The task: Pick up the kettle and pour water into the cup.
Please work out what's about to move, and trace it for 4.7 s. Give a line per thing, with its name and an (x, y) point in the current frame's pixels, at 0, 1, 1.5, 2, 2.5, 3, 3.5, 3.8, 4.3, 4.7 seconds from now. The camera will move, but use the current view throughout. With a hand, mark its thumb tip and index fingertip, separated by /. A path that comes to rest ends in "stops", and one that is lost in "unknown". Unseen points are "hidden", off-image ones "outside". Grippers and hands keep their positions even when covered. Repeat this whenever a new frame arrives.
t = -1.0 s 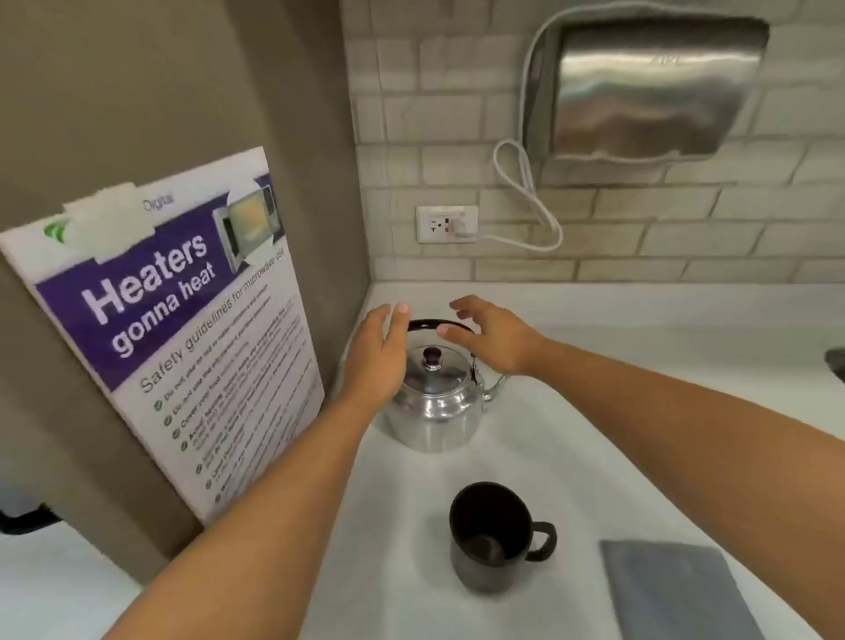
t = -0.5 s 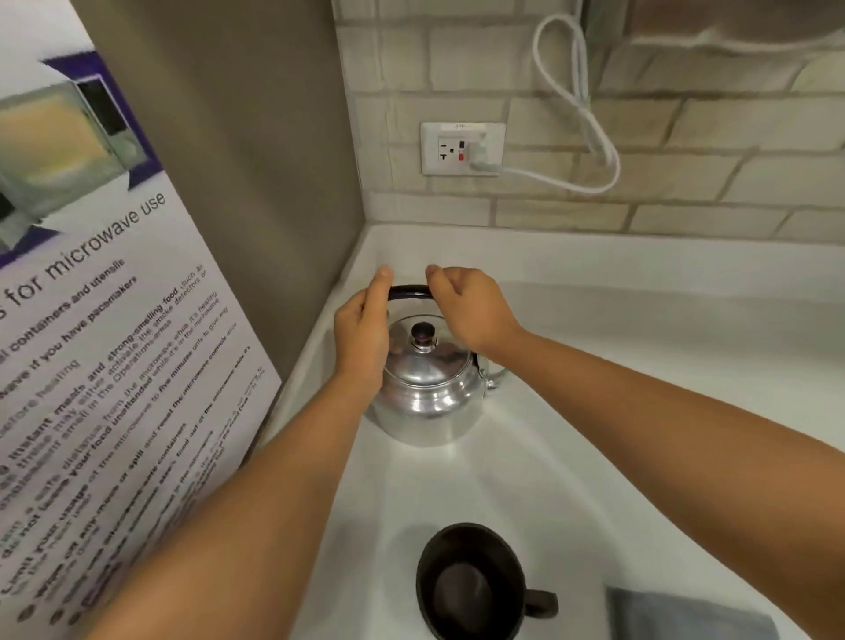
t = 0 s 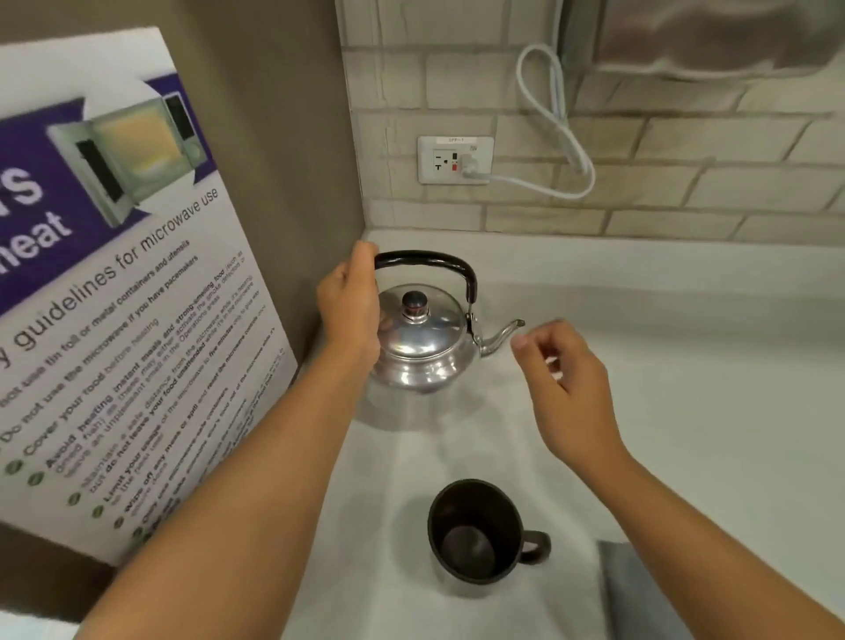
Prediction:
silver kettle with black handle: (420, 337) (397, 497) (437, 490) (440, 477) (432, 471) (425, 462) (427, 478) (431, 488) (429, 475) (418, 403)
dark brown mug: (477, 534) (555, 509) (555, 507) (555, 508) (556, 509) (557, 510) (559, 511) (559, 513) (556, 511) (560, 505)
left hand: (375, 247)/(365, 277) (357, 330)/(313, 392) (450, 330)/(416, 390) (493, 309)/(447, 358) (518, 282)/(452, 325) (524, 271)/(461, 309) (492, 290)/(438, 342) (474, 308)/(417, 351) (417, 302)/(368, 355) (366, 256)/(344, 296)
right hand: (516, 339)/(520, 362) (610, 468)/(626, 531) (614, 468)/(626, 533) (611, 467)/(630, 532) (611, 468)/(626, 530) (612, 467)/(624, 527) (614, 470)/(627, 531) (614, 472)/(625, 537) (607, 469)/(604, 526) (614, 390)/(609, 426)

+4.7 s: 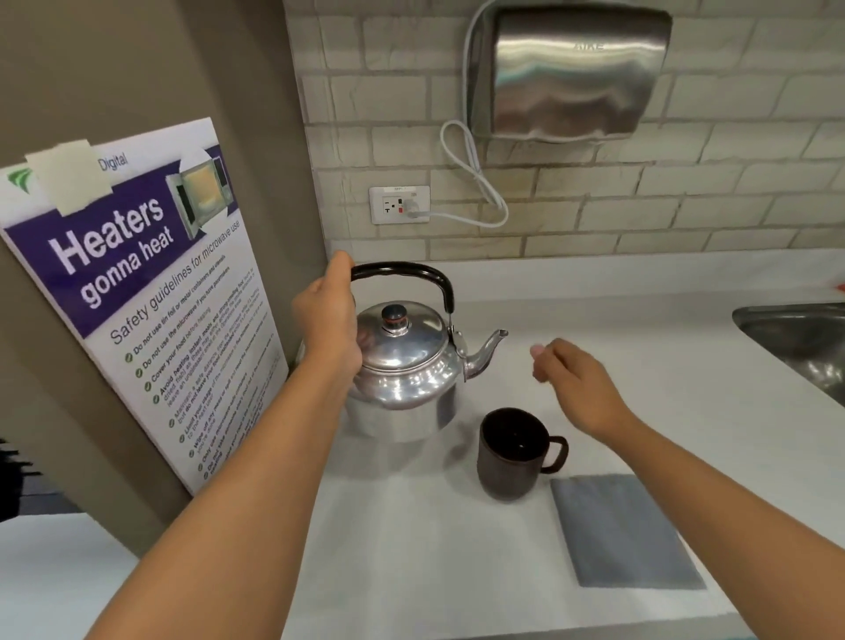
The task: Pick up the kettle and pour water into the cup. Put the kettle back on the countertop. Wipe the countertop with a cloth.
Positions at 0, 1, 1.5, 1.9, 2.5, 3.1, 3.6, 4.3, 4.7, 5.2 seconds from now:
silver kettle with black handle: (400, 359) (398, 341) (396, 352) stops
gray cloth: (623, 530) (623, 530) (623, 530) (623, 530) (623, 530) (625, 426) (505, 394) (589, 577) (412, 525) (380, 449)
left hand: (351, 263)/(338, 291) (364, 280)/(355, 305) (371, 284)/(370, 308) (373, 292)/(366, 323) (428, 408)/(420, 399) (452, 468)/(426, 434) (457, 467)/(430, 434) (440, 482)/(426, 452) (370, 493)/(376, 471) (417, 444)/(391, 415)
right hand: (535, 347)/(537, 376) (416, 287)/(425, 305) (416, 288)/(420, 309) (417, 297)/(425, 319) (579, 389)/(566, 389) (594, 420)/(603, 393) (485, 412)/(466, 385) (548, 592)/(541, 520) (369, 531)/(373, 477) (584, 532)/(588, 480)

